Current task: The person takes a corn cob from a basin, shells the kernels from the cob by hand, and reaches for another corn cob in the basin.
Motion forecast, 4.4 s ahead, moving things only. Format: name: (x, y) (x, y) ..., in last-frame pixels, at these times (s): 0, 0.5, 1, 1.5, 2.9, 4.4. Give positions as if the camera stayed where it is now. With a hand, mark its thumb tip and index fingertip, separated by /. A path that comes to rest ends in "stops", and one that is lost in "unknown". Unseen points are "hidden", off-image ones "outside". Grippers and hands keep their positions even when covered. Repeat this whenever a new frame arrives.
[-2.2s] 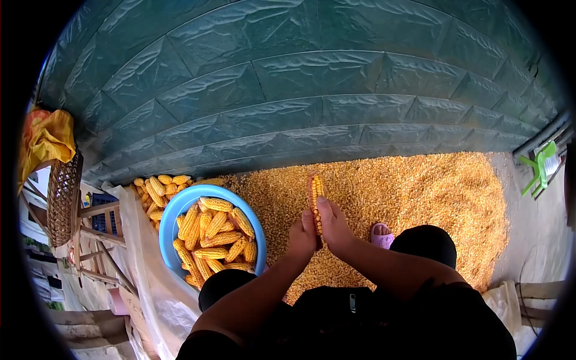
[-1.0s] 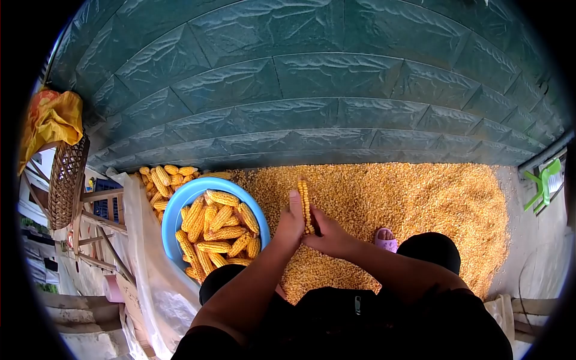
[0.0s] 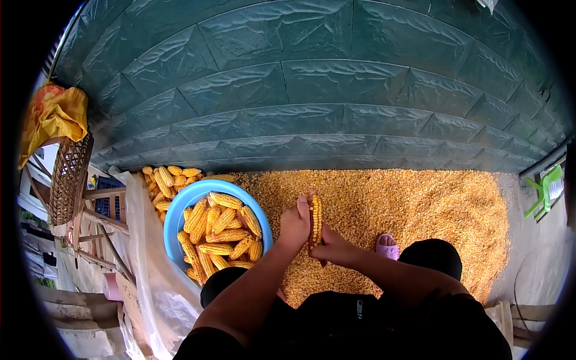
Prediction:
corn cob with reddish core: (316, 225) (318, 221) (317, 210) (314, 204) (309, 202) (307, 200)
left hand: (305, 198)/(309, 213) (309, 199)/(313, 209) (309, 201)/(324, 212) (304, 196)/(312, 201) (298, 196)/(313, 203) (307, 199)/(310, 207)
right hand: (312, 252)/(311, 235) (314, 247)/(310, 232) (317, 225)/(312, 219) (327, 210)/(319, 224) (334, 204)/(321, 223) (324, 213)/(327, 225)

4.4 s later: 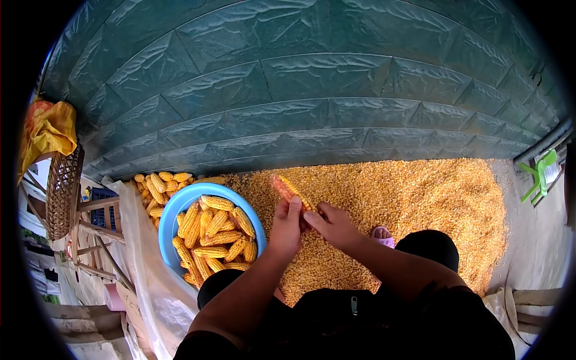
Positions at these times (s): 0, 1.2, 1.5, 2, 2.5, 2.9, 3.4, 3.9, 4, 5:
corn cob with reddish core: (294, 198) (308, 204) (309, 203) (305, 204) (303, 200) (311, 208) (317, 212) (315, 212) (314, 213) (322, 219)
left hand: (295, 197)/(299, 204) (302, 202)/(314, 202) (299, 199)/(315, 202) (295, 198)/(310, 202) (292, 197)/(309, 198) (298, 205)/(318, 219) (304, 207)/(321, 226) (304, 209)/(322, 227) (304, 211)/(321, 229) (310, 215)/(329, 237)
right hand: (313, 210)/(317, 221) (321, 204)/(312, 225) (325, 202)/(313, 218) (320, 202)/(311, 217) (319, 202)/(312, 210) (314, 205)/(311, 214) (321, 198)/(314, 217) (321, 199)/(315, 215) (317, 202)/(314, 217) (327, 190)/(320, 202)

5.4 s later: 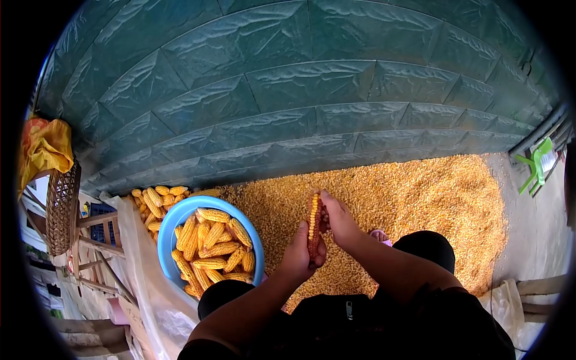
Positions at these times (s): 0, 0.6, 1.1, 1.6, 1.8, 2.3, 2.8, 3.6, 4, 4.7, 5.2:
corn cob with reddish core: (314, 226) (317, 228) (316, 229) (314, 231) (312, 230) (308, 229) (305, 228) (317, 282) hidden hidden hidden
left hand: (301, 222)/(320, 245) (309, 225)/(320, 231) (306, 224)/(319, 236) (303, 225)/(319, 237) (301, 220)/(316, 233) (297, 222)/(312, 234) (293, 220)/(310, 234) (305, 279)/(308, 272) unknown
right hand: (326, 193)/(314, 207) (319, 196)/(317, 203) (325, 194)/(316, 205) (318, 202)/(315, 207) (310, 209)/(312, 217) (311, 211)/(311, 217) (308, 219)/(312, 220) (332, 189)/(329, 186) (339, 201)/(336, 201) (319, 215)/(317, 215) (322, 234)/(321, 232)

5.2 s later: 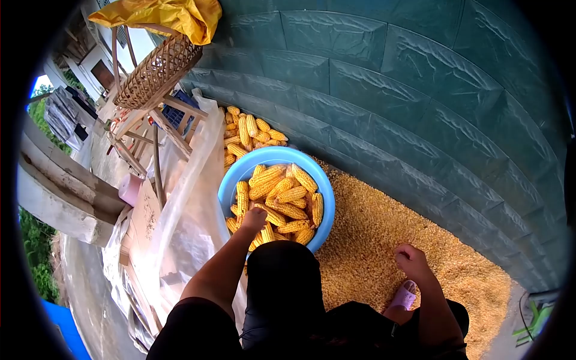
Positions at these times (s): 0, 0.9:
left hand: (266, 217)/(266, 216) (268, 189)/(258, 181)
right hand: (398, 256)/(397, 254) (381, 262)/(381, 260)

